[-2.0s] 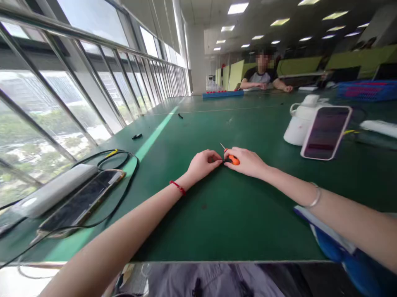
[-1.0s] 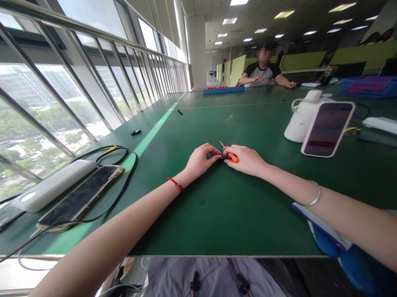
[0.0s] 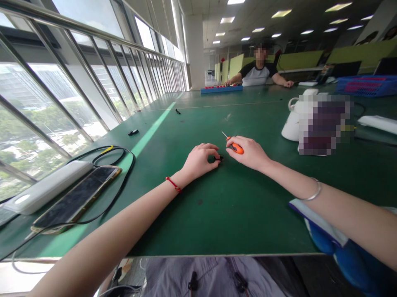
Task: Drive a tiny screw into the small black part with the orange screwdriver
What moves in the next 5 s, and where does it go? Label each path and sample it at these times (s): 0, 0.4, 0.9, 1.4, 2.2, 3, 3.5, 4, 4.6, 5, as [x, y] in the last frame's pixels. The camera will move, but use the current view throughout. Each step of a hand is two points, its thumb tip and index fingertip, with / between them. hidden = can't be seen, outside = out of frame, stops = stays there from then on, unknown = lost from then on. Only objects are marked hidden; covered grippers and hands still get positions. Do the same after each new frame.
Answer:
orange screwdriver: [235, 146] [234, 150] [232, 152] [231, 153] [231, 153] [245, 141] [251, 141] [249, 146] stops
small black part: [220, 158] [176, 137] [143, 147] [140, 147] [140, 147] [145, 143] [215, 152] stops
left hand: [218, 162]/[219, 162] [176, 142]/[177, 141] [144, 148]/[140, 147] [142, 145]/[138, 147] [141, 147]/[137, 147] [146, 144]/[144, 143] [214, 154]/[216, 154] [211, 158]/[216, 156] stops
right hand: [229, 151]/[228, 150] [229, 155]/[226, 154] [228, 158]/[226, 156] [228, 159]/[225, 157] [227, 159]/[224, 157] [234, 143]/[234, 146] [239, 141]/[246, 141] [237, 142]/[243, 148] stops

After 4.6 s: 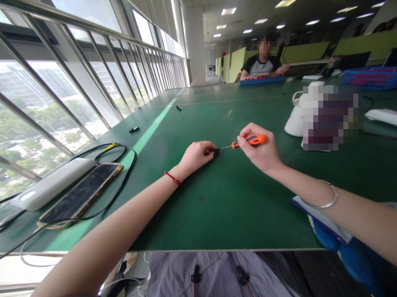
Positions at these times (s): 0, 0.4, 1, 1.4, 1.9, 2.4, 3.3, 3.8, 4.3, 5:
orange screwdriver: [251, 141] [250, 141] [246, 138] [246, 138] [250, 134] [255, 138] [252, 138] [247, 134] [252, 140] [249, 132]
left hand: [211, 155]/[217, 152] [211, 154]/[217, 152] [211, 154]/[217, 152] [211, 154]/[218, 151] [217, 151]/[222, 150] stops
right hand: [238, 139]/[243, 144] [237, 139]/[243, 143] [236, 141]/[240, 135] [236, 140]/[241, 134] [237, 137]/[247, 125] [238, 134]/[246, 131] [238, 136]/[242, 135] [238, 140]/[243, 125] [237, 135]/[244, 129] [237, 138]/[246, 121]

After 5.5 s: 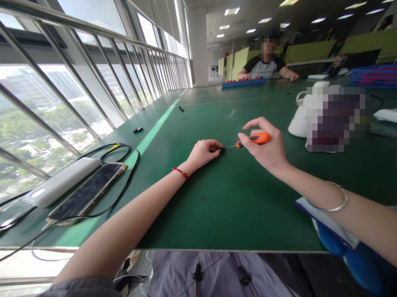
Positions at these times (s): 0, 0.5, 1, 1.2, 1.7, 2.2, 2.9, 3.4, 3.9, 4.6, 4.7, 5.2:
orange screwdriver: [254, 139] [255, 140] [250, 134] [254, 141] [253, 140] [251, 137] [254, 140] [254, 140] [249, 133] [255, 142] [252, 139] [248, 132]
right hand: [239, 136]/[245, 133] [239, 136]/[245, 139] [240, 138]/[246, 127] [237, 137]/[245, 131] [239, 137]/[245, 134] [239, 138]/[244, 131] [238, 137]/[244, 135] [239, 136]/[244, 135] [240, 137]/[247, 125] [238, 137]/[244, 136] [240, 137]/[244, 133] [241, 140]/[245, 126]

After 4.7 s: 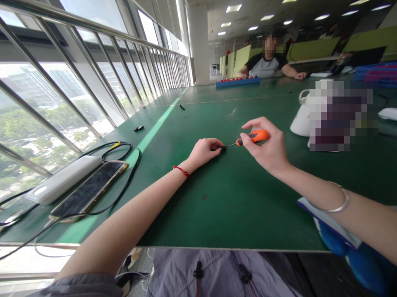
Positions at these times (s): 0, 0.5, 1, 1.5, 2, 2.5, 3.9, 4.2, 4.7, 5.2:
orange screwdriver: [253, 138] [250, 130] [255, 130] [256, 134] [255, 139] [256, 139] [250, 130] [255, 140] [252, 132] [250, 129]
right hand: [241, 136]/[245, 132] [242, 139]/[246, 124] [241, 136]/[251, 120] [241, 136]/[250, 119] [239, 136]/[245, 133] [241, 135]/[245, 137] [243, 136]/[249, 123] [240, 136]/[244, 136] [242, 137]/[246, 127] [241, 137]/[250, 121]

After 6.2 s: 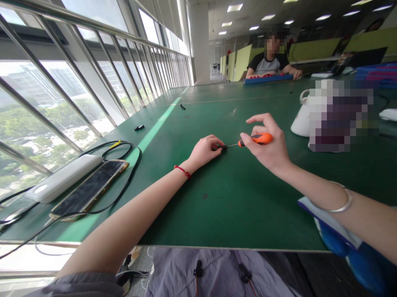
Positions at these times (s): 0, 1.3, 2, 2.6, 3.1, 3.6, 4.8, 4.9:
right hand: [241, 137]/[248, 128] [241, 136]/[245, 135] [242, 134]/[245, 139] [246, 132]/[249, 141] [246, 132]/[250, 142] [245, 135]/[248, 139] [241, 137]/[246, 132] [242, 135]/[247, 136]

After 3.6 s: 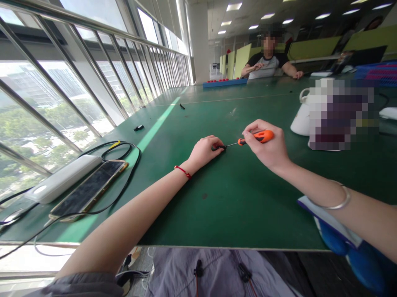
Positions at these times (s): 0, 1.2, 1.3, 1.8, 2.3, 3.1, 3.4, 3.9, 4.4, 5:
orange screwdriver: [257, 138] [256, 140] [256, 139] [252, 134] [254, 134] [249, 133] [251, 135] [249, 130] [253, 139] [253, 141]
right hand: [244, 135]/[247, 138] [240, 136]/[246, 131] [242, 135]/[246, 135] [242, 136]/[246, 128] [241, 136]/[249, 120] [242, 137]/[249, 121] [242, 137]/[244, 129] [242, 138]/[247, 123] [240, 139]/[247, 121] [239, 137]/[243, 135]

